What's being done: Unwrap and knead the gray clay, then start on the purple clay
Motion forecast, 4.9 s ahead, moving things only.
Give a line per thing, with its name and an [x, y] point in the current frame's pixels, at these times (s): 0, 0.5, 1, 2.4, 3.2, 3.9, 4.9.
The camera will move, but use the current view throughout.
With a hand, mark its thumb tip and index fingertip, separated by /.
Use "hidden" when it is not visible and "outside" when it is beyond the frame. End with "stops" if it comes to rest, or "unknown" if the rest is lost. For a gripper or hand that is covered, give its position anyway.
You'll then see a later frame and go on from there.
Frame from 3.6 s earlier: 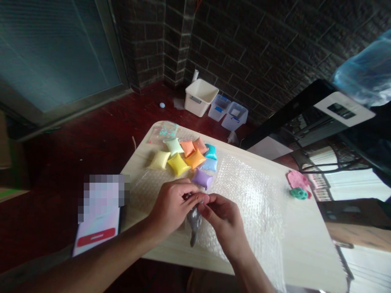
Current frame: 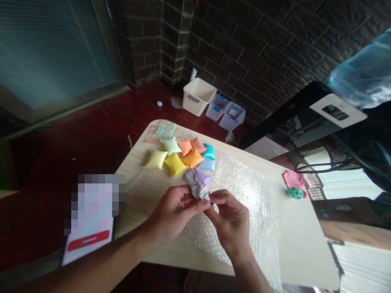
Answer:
gray clay: [197, 186] [200, 186] [210, 201] [212, 214] [204, 213] [208, 209] [206, 208]
clear plastic clay wrapper: [199, 189] [200, 190] [206, 203] [210, 213] [204, 213] [208, 209] [207, 208]
left hand: [213, 201]/[212, 197] [204, 199]/[200, 200] [210, 211]/[212, 198] [209, 199]/[207, 215] [205, 197]/[205, 211] [209, 216]/[207, 202] [207, 216]/[208, 205]
right hand: [203, 206]/[210, 204] [198, 211]/[200, 201] [221, 196]/[215, 194] [207, 222]/[204, 207] [200, 214]/[195, 203] [204, 204]/[200, 209] [214, 203]/[207, 203]

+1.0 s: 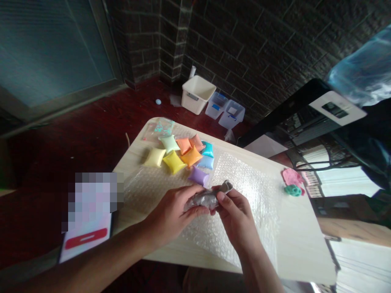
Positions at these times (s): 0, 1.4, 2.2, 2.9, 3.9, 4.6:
gray clay: [208, 199] [210, 212] [202, 210] [206, 207] [205, 205] [198, 206]
clear plastic clay wrapper: [205, 200] [208, 211] [202, 210] [206, 207] [205, 205] [201, 206]
left hand: [208, 208]/[210, 196] [207, 197]/[205, 213] [203, 195]/[203, 209] [207, 214]/[205, 200] [206, 214]/[206, 202] [209, 222]/[204, 205]
right hand: [219, 193]/[213, 191] [205, 219]/[202, 204] [198, 212]/[193, 201] [202, 202]/[199, 207] [212, 200]/[205, 201] [209, 247]/[225, 198]

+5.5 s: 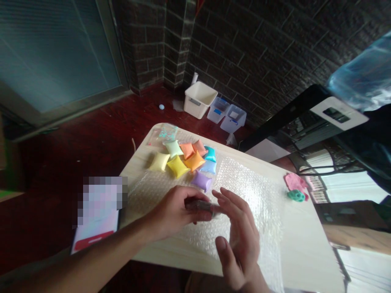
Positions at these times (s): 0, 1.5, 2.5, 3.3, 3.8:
gray clay: [201, 207] [209, 211] [205, 206] [209, 192] [207, 198]
clear plastic clay wrapper: [204, 207] [209, 212] [204, 210] [206, 197] [205, 204]
left hand: [216, 219]/[213, 207] [220, 218]/[218, 217] [211, 201]/[213, 210] [211, 206]/[210, 201] [212, 217]/[210, 209]
right hand: [218, 238]/[220, 202] [232, 215]/[233, 196] [200, 225]/[204, 226] [212, 203]/[216, 202] [203, 210]/[207, 222]

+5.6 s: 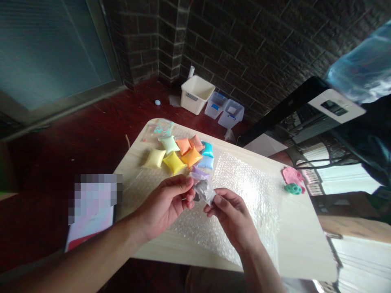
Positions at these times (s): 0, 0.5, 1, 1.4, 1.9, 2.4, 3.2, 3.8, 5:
gray clay: [205, 193] [209, 194] [215, 197] [211, 200] [212, 201] [214, 197] [211, 201] [228, 189] hidden
clear plastic clay wrapper: [202, 189] [201, 187] [203, 194] [202, 197] [198, 195] [199, 191] [196, 191] [192, 190] hidden
right hand: [216, 197]/[213, 195] [209, 197]/[206, 195] [211, 202]/[211, 194] [207, 207]/[208, 200] [207, 205]/[208, 204] [209, 199]/[208, 203] [203, 205]/[202, 206] [231, 187]/[224, 195] unknown

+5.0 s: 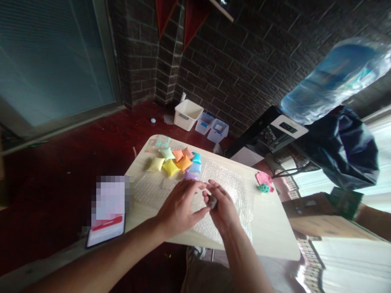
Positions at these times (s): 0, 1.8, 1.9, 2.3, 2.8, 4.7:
gray clay: hidden [191, 191] [190, 190] [187, 188] hidden [179, 182]
left hand: [205, 203]/[207, 191] [187, 171]/[201, 183] unknown

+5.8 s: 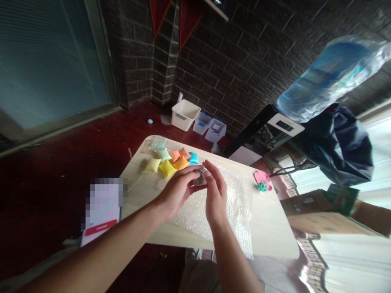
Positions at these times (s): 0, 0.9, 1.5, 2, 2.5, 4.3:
gray clay: [200, 177] [196, 172] [184, 186] hidden hidden hidden
left hand: [201, 172]/[206, 168] [191, 165]/[196, 161] [186, 169]/[202, 169] [183, 170]/[197, 163] [182, 169]/[200, 169] unknown
right hand: [206, 172]/[204, 163] [199, 176]/[200, 169] [180, 190]/[184, 163] [178, 190]/[179, 164] [178, 189]/[176, 167] [181, 192]/[182, 164]

